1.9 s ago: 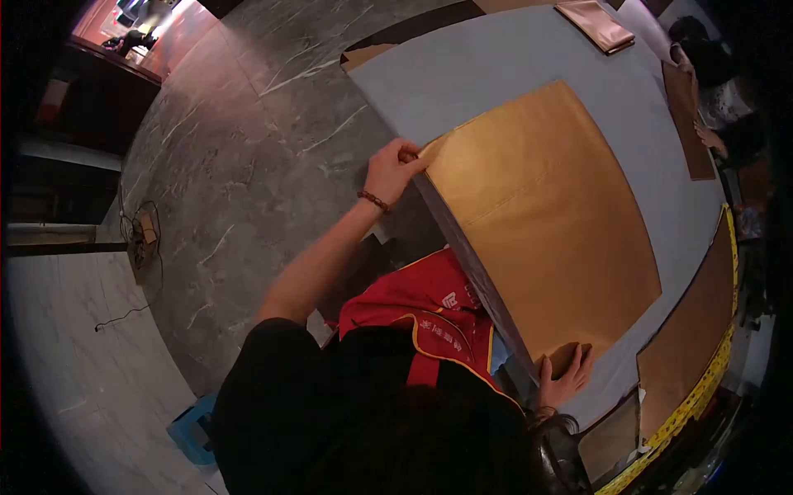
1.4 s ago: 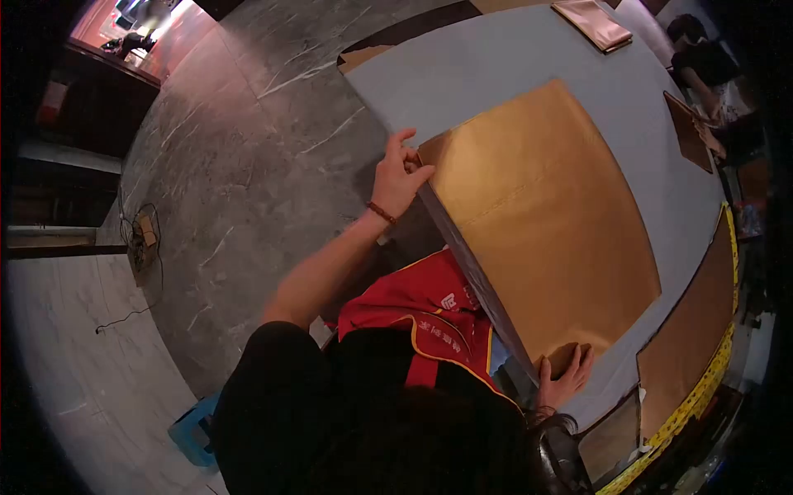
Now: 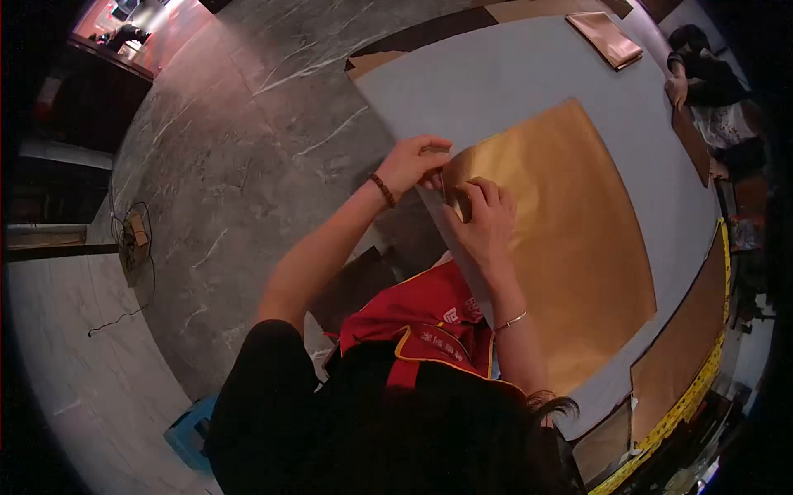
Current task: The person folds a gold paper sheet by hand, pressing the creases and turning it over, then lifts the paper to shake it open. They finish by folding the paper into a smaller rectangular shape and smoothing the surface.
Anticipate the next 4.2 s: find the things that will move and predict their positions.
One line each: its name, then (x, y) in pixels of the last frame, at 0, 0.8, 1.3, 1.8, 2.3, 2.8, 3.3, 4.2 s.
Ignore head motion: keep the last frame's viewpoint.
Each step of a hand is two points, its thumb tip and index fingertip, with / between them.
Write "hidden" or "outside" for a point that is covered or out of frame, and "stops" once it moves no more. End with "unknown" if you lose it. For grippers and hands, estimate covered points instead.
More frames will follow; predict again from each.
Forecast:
left hand: (443, 150)/(447, 147) (444, 169)/(452, 140) (440, 169)/(447, 144) (443, 171)/(450, 144) (442, 177)/(450, 144) (459, 183)/(459, 141) (450, 178)/(451, 137) (443, 166)/(449, 141)
right hand: (449, 207)/(461, 187) (449, 190)/(462, 178) (469, 187)/(471, 183) (450, 195)/(459, 183) (453, 191)/(461, 178) (452, 192)/(461, 176) (452, 195)/(465, 173) (470, 190)/(490, 161)

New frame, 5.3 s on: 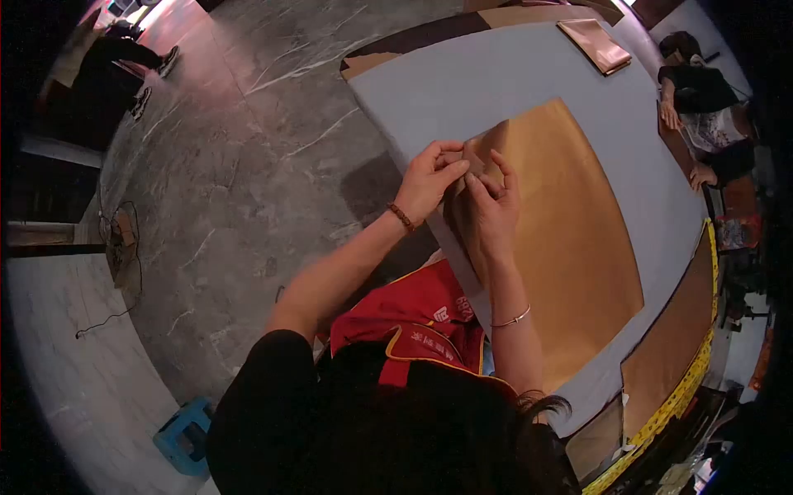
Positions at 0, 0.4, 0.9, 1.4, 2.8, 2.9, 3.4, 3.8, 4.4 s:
left hand: (462, 162)/(462, 150) (456, 159)/(459, 149) (461, 164)/(463, 148) (462, 167)/(465, 165) (487, 190)/(491, 181) (488, 192)/(493, 182) (496, 202)/(506, 179) (499, 203)/(467, 148) (446, 141)/(445, 142)
right hand: (474, 178)/(488, 154) (477, 179)/(491, 154) (476, 179)/(493, 153) (486, 176)/(507, 158) (501, 190)/(528, 173) (502, 190)/(530, 172) (521, 194)/(535, 177) (530, 192)/(532, 176) (599, 345)/(606, 340)

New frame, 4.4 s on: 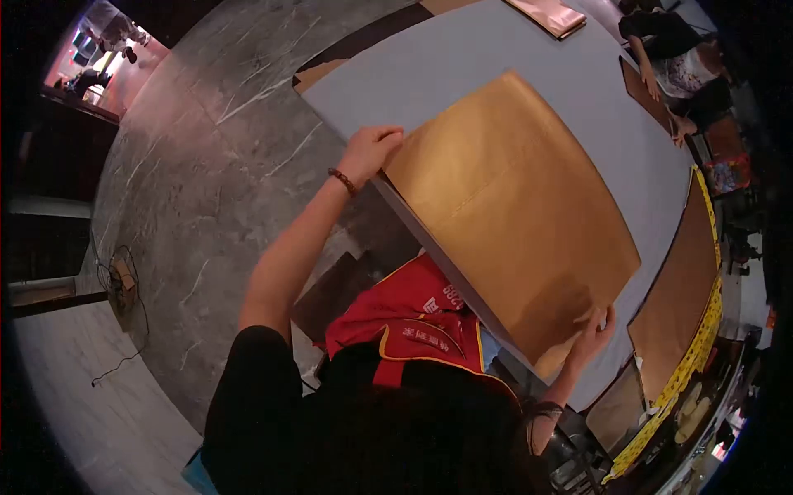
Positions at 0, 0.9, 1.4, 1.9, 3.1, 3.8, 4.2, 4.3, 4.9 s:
large gold paper sheet: (514, 217) (526, 227) (523, 224) (515, 209) (714, 109) (703, 170) (723, 206) (728, 216) (740, 206)
left hand: (399, 134)/(400, 135) (417, 141)/(402, 143) (409, 146)/(404, 143) (384, 218)/(376, 211) outside outside outside unknown
right hand: (598, 312)/(606, 306) (601, 356)/(606, 349) (620, 293)/(624, 283) (559, 120)/(563, 117) unknown

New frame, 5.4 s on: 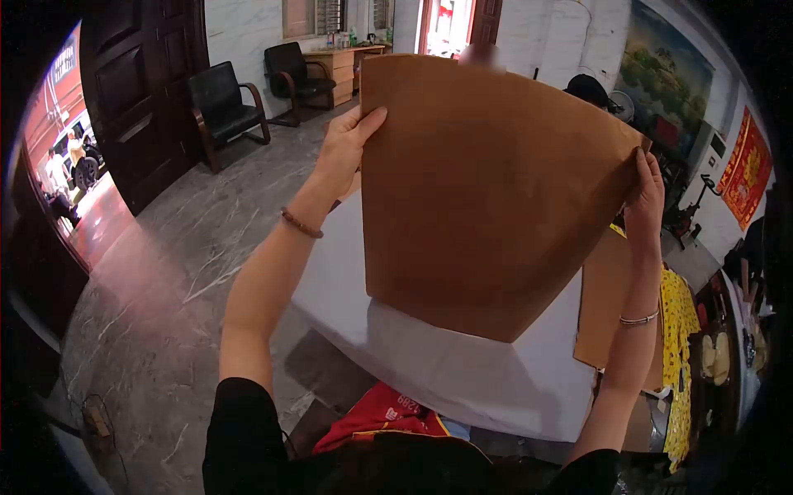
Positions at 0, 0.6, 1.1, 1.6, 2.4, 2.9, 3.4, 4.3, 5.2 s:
large gold paper sheet: (477, 198) (502, 209) (507, 206) (509, 199) (533, 172) (538, 180) (577, 194) (489, 293) (474, 315)
left hand: (384, 109)/(397, 105) (377, 102)/(389, 101) (388, 61)/(399, 60) (431, 68)/(438, 71) (460, 87)/(463, 79) (481, 77)/(483, 74) (540, 80)/(541, 74) (506, 387)/(511, 383) (506, 404)/(523, 394)
right hand: (638, 154)/(626, 148) (640, 156)/(628, 146) (645, 154)/(634, 146) (620, 143)/(611, 138) (645, 142)/(638, 132) (661, 142)/(657, 134) (698, 162)/(697, 149) (584, 276)/(580, 271) (537, 378)/(531, 374)

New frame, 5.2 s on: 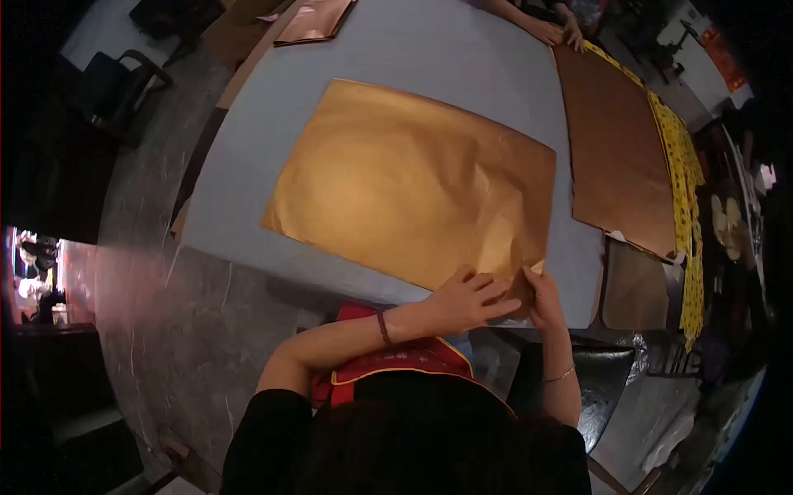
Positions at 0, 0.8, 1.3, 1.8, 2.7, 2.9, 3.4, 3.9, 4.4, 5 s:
large gold paper sheet: (421, 192) (422, 207) (448, 202) (452, 204) (457, 221) (455, 221) (449, 223) (436, 220) stops
left hand: (490, 317)/(512, 302) (303, 206)/(294, 199) (310, 208)/(290, 193) (307, 205)/(297, 194) (301, 232)/(291, 206) (298, 232)/(288, 206) (296, 235)/(292, 209) (294, 236)/(286, 209) (295, 235)/(286, 209) (380, 301)/(391, 277)
right hand: (530, 265)/(520, 255) (553, 257)/(548, 246) (550, 285)/(544, 277) (550, 293)/(547, 285) (557, 298)/(557, 286) (556, 298)/(555, 284) (552, 301)/(555, 285) stops

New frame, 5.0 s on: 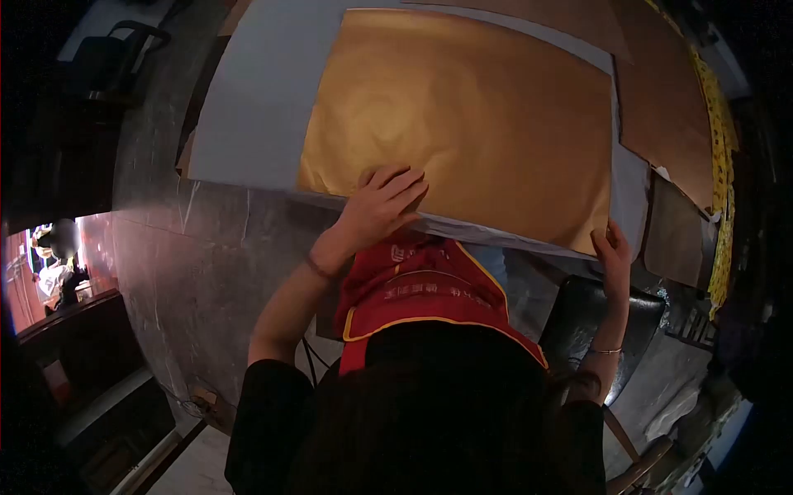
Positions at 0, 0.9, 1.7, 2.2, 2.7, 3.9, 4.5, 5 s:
left hand: (411, 216)/(425, 187) (412, 209)/(428, 184) (435, 206)/(444, 196) (432, 205)/(436, 198) (434, 209)/(437, 200) (450, 152)/(442, 113) (491, 48)/(471, 19) (437, 25)/(420, 4)
right hand: (597, 231)/(599, 215) (529, 238)/(530, 214) (516, 227)/(519, 213) (501, 225)/(506, 209) (487, 220)/(487, 195) (504, 118)/(515, 77) unknown

